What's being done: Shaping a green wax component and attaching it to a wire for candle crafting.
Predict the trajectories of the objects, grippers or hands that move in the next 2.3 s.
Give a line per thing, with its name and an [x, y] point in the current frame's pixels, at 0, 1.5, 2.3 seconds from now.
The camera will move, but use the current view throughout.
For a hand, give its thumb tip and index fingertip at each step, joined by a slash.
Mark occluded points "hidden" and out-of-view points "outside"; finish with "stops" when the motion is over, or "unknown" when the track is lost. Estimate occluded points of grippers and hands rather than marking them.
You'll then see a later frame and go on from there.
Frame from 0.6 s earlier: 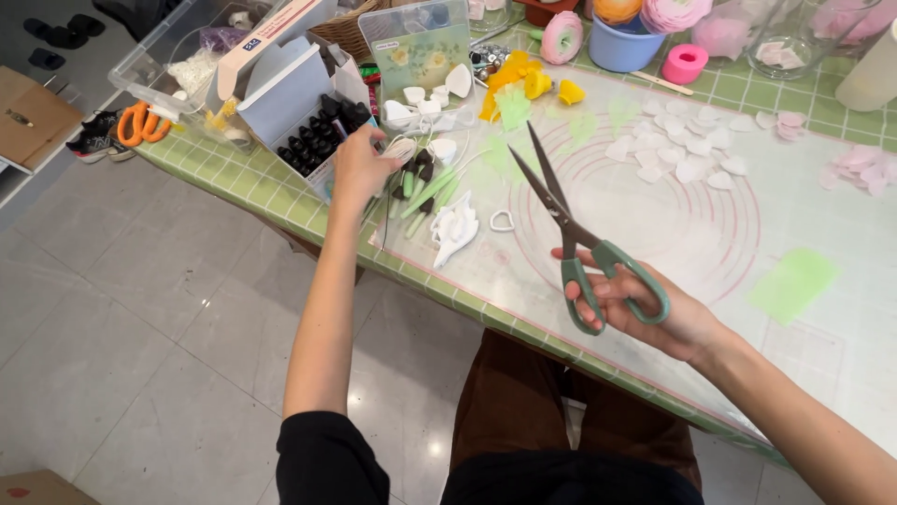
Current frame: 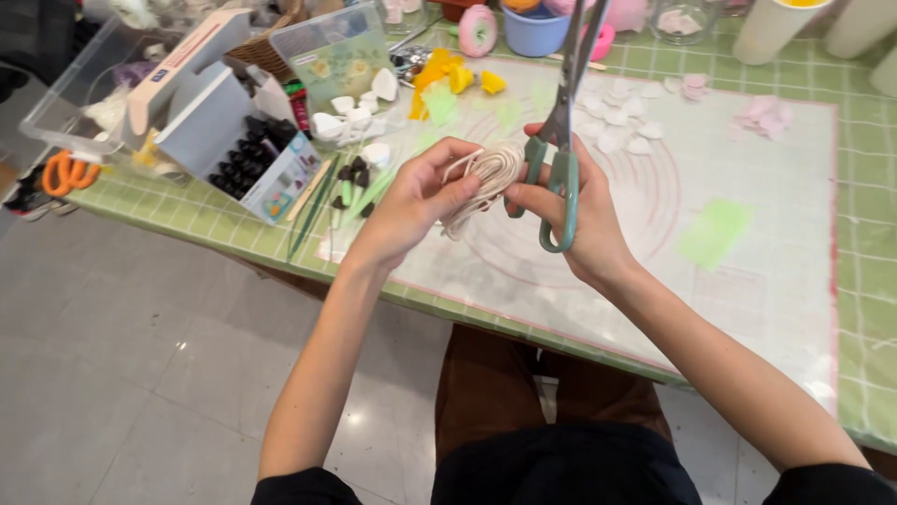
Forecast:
green-handled scissors: [558, 132] [841, 366] [761, 315]
bundle of white wick string: [485, 175] [688, 232] [714, 241]
left hand: [475, 181]/[486, 158] [721, 268]/[701, 251] [715, 276]/[718, 258]
right hand: [513, 192]/[524, 134] outside/[774, 396] [798, 319]/[730, 344]

